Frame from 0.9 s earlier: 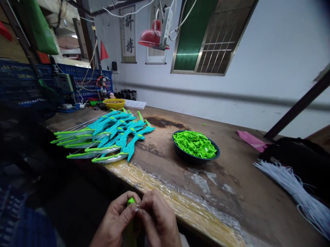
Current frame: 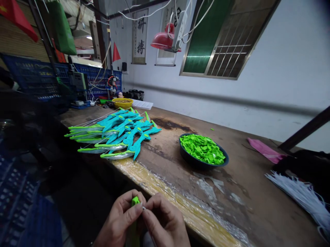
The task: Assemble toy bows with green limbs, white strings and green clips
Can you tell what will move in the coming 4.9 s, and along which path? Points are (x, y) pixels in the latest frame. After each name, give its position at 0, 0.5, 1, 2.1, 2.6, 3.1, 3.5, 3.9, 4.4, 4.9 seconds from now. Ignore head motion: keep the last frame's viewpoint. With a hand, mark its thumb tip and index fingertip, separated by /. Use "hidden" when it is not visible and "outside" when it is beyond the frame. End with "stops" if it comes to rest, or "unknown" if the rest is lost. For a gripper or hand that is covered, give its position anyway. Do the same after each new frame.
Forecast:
teal toy bow with green limbs: (133, 230) (131, 238) outside outside outside outside outside stops
white string: (148, 226) (144, 227) (154, 234) (142, 226) (152, 240) (138, 225) (137, 219) (140, 230) (146, 244) (141, 222)
right hand: (144, 210)/(144, 217) (148, 210)/(140, 214) (148, 201)/(150, 204) (149, 212)/(142, 215) (146, 202)/(148, 206) (144, 208)/(138, 211) (144, 208)/(139, 214) (146, 206)/(140, 212) (143, 209)/(141, 220) (144, 208)/(140, 215)

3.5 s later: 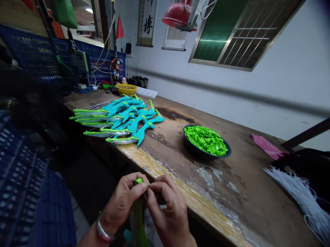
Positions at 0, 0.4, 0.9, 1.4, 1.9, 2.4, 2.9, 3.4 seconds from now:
teal toy bow with green limbs: (138, 230) (139, 229) (137, 230) (138, 229) (140, 233) (139, 236) stops
white string: (145, 196) (148, 205) (153, 217) (149, 198) (158, 215) (148, 202) (149, 201) (148, 192)
right hand: (152, 187)/(147, 192) (153, 186)/(148, 191) (151, 188)/(149, 197) (152, 187)/(148, 193) (152, 180)/(151, 189) (153, 190)/(148, 191) (151, 188)/(148, 195) (156, 185)/(153, 192)

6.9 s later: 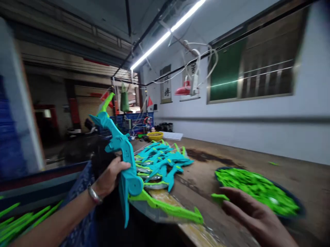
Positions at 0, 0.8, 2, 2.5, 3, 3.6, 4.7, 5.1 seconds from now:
teal toy bow with green limbs: (126, 161) (193, 209) (207, 226) (206, 239) (199, 229) (169, 204) (190, 197) (197, 198)
small green clip: (220, 197) (202, 218) (204, 235) outside (194, 232) (165, 190) hidden hidden
left hand: (132, 162)/(134, 160) (197, 210)/(196, 198) (205, 236)/(208, 226) unknown
right hand: (222, 199)/(220, 193) (206, 219)/(204, 217) (209, 234)/(204, 205) outside/(206, 233) (197, 231)/(198, 218) (234, 187)/(238, 185) (216, 209)/(210, 197) (221, 214)/(219, 212)

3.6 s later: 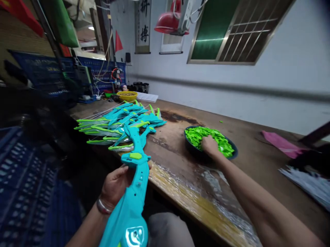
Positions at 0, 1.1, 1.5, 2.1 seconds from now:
teal toy bow with green limbs: (139, 168) (166, 165) (176, 169) (181, 181)
small green clip: hidden (206, 182) (214, 191) (199, 197)
left hand: (129, 164)/(139, 157) (169, 157)/(165, 147) (181, 171)/(171, 149) (184, 189)/(177, 166)
right hand: (197, 141)/(200, 139) (211, 192)/(196, 170) (221, 203)/(214, 194) (211, 201)/(205, 200)

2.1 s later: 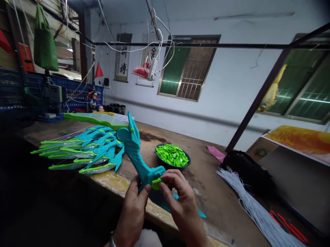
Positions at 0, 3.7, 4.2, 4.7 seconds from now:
teal toy bow with green limbs: (148, 180) outside outside outside
white string: hidden (176, 246) (213, 233) hidden
left hand: (149, 183)/(146, 171) (181, 239)/outside outside outside
right hand: (161, 183)/(160, 185) outside (211, 216)/(207, 217) unknown

